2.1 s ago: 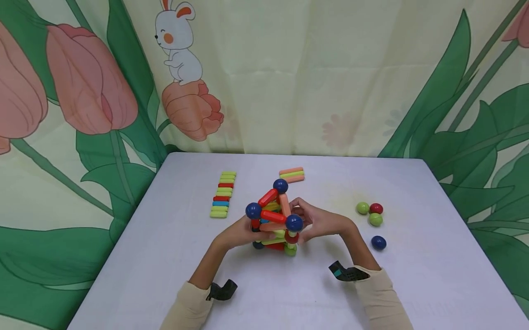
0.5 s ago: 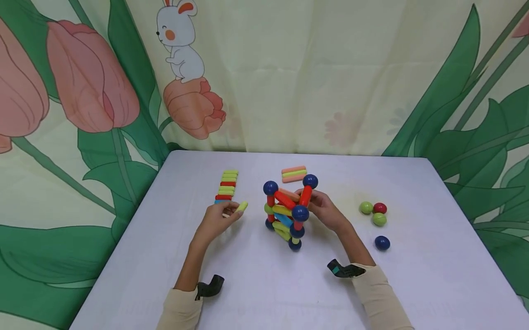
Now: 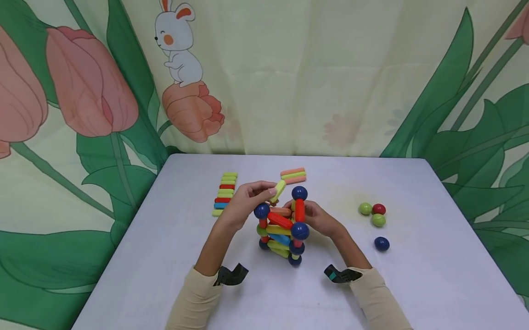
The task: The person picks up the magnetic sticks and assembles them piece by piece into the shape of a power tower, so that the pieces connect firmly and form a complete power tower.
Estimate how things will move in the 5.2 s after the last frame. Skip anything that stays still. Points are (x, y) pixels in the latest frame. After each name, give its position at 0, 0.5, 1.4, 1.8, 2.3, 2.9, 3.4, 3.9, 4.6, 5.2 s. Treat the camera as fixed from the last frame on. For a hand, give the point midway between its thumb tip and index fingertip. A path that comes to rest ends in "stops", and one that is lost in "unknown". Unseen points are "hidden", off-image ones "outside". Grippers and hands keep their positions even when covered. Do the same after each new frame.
short lime green stick: (278, 191) (280, 197) (283, 203) (285, 198) (285, 198) (285, 198) (285, 198) (285, 198) (290, 196) (288, 191)
short lime green stick: (217, 213) (217, 213) (217, 213) (221, 213) (224, 213) (265, 189) (266, 191) (266, 191) (268, 182) (269, 171)
short light blue stick: (220, 205) (220, 205) (220, 205) (220, 205) (220, 205) (220, 205) (224, 207) (226, 207) (241, 191) (270, 202)
left hand: (278, 189) (282, 195) (285, 197) (253, 197) (230, 217) (266, 187) (251, 185) (230, 210) (243, 189) (272, 200)
right hand: (291, 212) (291, 212) (293, 214) (292, 212) (296, 207) (296, 206) (296, 206) (296, 206) (301, 216) (293, 213)

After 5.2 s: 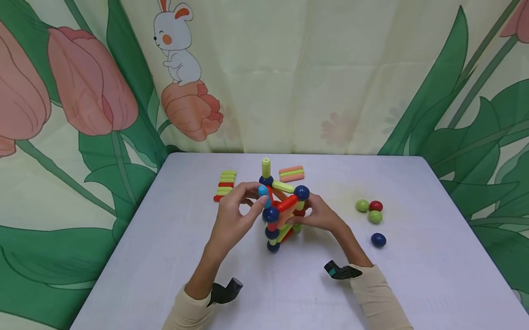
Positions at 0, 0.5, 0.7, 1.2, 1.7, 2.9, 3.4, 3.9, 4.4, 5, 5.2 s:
short lime green stick: (283, 187) (285, 186) (289, 190) (286, 201) (283, 205) (283, 209) (282, 207) (279, 201) stops
short lime green stick: (266, 168) (273, 163) (279, 165) (295, 174) (300, 182) (304, 193) (304, 193) (302, 192) (301, 196) stops
short light blue stick: (264, 196) (263, 196) (259, 195) (253, 180) (257, 174) (269, 170) (272, 168) (278, 162) (281, 163) stops
short red stick: (218, 198) (218, 198) (218, 198) (218, 198) hidden (259, 195) (261, 194) (262, 187) stops
left hand: (269, 196) (269, 204) (265, 203) (256, 187) (233, 192) (262, 197) (268, 204) stops
right hand: (290, 210) (284, 207) (283, 217) (298, 207) (287, 207) (283, 218) (282, 216) (281, 211) (280, 220) (322, 200) (348, 197)

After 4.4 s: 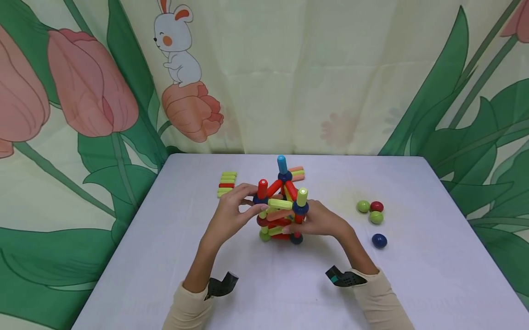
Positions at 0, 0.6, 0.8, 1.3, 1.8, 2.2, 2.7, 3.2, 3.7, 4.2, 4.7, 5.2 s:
short red stick: (262, 189) (261, 188) (261, 188) (264, 193) (264, 194) (264, 194) (264, 194) (264, 194) (268, 196) stops
lime green ball: (363, 206) (361, 203) (361, 203) (359, 201) (313, 157) (281, 153) stops
red ball: (376, 207) (376, 207) (376, 207) (376, 207) (376, 207) (376, 207) (376, 207) hidden hidden hidden (361, 169) (323, 178)
left hand: (269, 201) (268, 201) (268, 201) (271, 205) (273, 206) (272, 206) (272, 204) (272, 205) (276, 208) stops
right hand: (281, 221) (323, 201) (349, 197) (358, 201) (317, 158) (284, 153) (286, 153) (323, 152) (376, 200) (376, 206) (363, 166) (326, 179)

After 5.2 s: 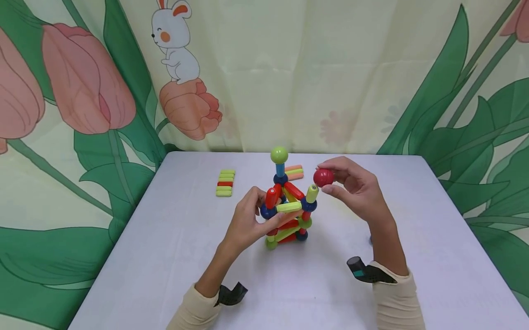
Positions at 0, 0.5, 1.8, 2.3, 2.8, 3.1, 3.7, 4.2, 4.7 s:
magnetic stick and ball tower: (287, 207) (288, 206) (292, 210) (294, 210) (294, 214) (292, 215) (276, 206) (269, 200) (267, 199)
short lime green stick: (288, 207) (289, 207) (303, 208) (310, 206) (300, 201) (294, 199) (282, 193) (274, 186) (272, 186)
short lime green stick: (312, 193) (312, 195) (319, 187) (319, 182) (317, 181) (316, 181) (266, 170) (263, 164) (256, 165)
short light blue stick: (280, 170) (280, 170) (276, 179) (275, 185) (275, 187) (272, 192) (255, 208) (245, 197) (243, 198)
short red stick: (271, 197) (271, 198) (290, 207) (302, 210) (305, 212) (305, 212) (296, 193) (286, 186) (285, 188)
lime green ball: (279, 155) (279, 155) (275, 164) (276, 171) (275, 172) (273, 177) (256, 193) (245, 182) (243, 183)
red ball: (323, 178) (317, 183) (325, 172) (325, 167) (325, 168) (320, 169) (265, 155) (262, 148) (256, 149)
lime green ball: hidden hidden (370, 207) (340, 198) (309, 196) (309, 197) (293, 176) (283, 170) (283, 173)
left hand: (278, 208) (280, 212) (291, 224) (304, 230) (279, 188) (281, 197) (268, 213) (257, 202) (256, 200)
right hand: (326, 178) (326, 184) (366, 210) (341, 199) (311, 197) (304, 208) (299, 207) (301, 186) (297, 181)

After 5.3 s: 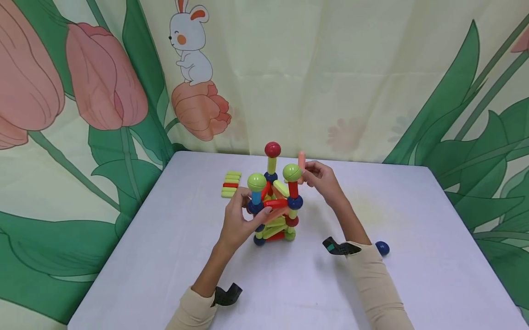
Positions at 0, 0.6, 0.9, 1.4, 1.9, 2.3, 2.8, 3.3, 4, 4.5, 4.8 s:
short lime green stick: (281, 188) (281, 188) (281, 188) (281, 188) (281, 188) (281, 188) (273, 188) (266, 189) stops
short lime green stick: (272, 165) (272, 165) (272, 165) (272, 165) (272, 165) (263, 169) (252, 175) (250, 179) (252, 193) stops
short light blue stick: (256, 197) (256, 197) (256, 197) (256, 197) (256, 197) (263, 204) (271, 208) (278, 207) (296, 199) stops
short red stick: (293, 189) (293, 189) (293, 189) (293, 189) (293, 189) (295, 189) (291, 182) (289, 179) (280, 171) stops
lime green ball: (257, 182) (257, 182) (257, 182) (257, 182) (257, 182) (265, 189) (274, 193) (281, 192) (299, 183) stops
red ball: (273, 149) (273, 149) (273, 149) (273, 149) (273, 149) (264, 153) (251, 159) (249, 163) (248, 177) stops
lime green ball: (292, 173) (292, 173) (292, 173) (292, 173) (292, 173) (295, 175) (293, 169) (291, 165) (283, 157) stops
long pink stick: (302, 165) (285, 166) (280, 168) (280, 170) (279, 173) (278, 174) (272, 174) (269, 175) (266, 179) stops
long lime green stick: hidden hidden hidden hidden hidden hidden (303, 181) (306, 174) (299, 171) (294, 174) (290, 178)
left hand: (265, 204) (265, 204) (264, 203) (265, 204) (252, 187) (265, 179) (256, 185) (262, 193) (267, 200) stops
right hand: (303, 171) (291, 177) (288, 178) (300, 169) (301, 180) (305, 180) (306, 177) (310, 171) (300, 176) (296, 177) (294, 179)

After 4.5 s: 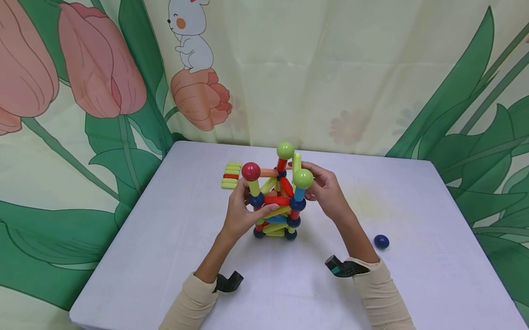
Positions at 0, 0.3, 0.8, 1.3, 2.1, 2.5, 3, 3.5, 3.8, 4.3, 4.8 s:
short lime green stick: (254, 188) (254, 188) (256, 191) (259, 192) (269, 191) (272, 190) stops
short light blue stick: (299, 194) (299, 194) (301, 191) (297, 174) (299, 165) (298, 163) (298, 162) (298, 162) hidden hidden hidden
short red stick: (282, 165) (282, 165) (275, 163) (260, 160) stops
lime green ball: (303, 179) (303, 179) (305, 175) (299, 159) (301, 150) stops
red ball: (250, 171) (250, 171) (252, 174) (254, 176) (267, 176) (270, 175) stops
lime green ball: (285, 150) (285, 150) (277, 147) (260, 144) stops
long lime green stick: (297, 167) (293, 172) (287, 173) (277, 164) (279, 160) stops
long pink stick: (291, 167) (291, 167) (291, 167) (291, 167) (303, 165) (308, 164) (329, 146) (306, 166) (294, 177) stops
left hand: (270, 194) (270, 195) (272, 193) (271, 196) (276, 203) (261, 184) (268, 179) stops
right hand: (299, 170) (296, 172) (295, 173) (303, 169) (305, 171) (312, 164) (333, 143) (312, 163) (299, 173) (295, 174) (294, 173)

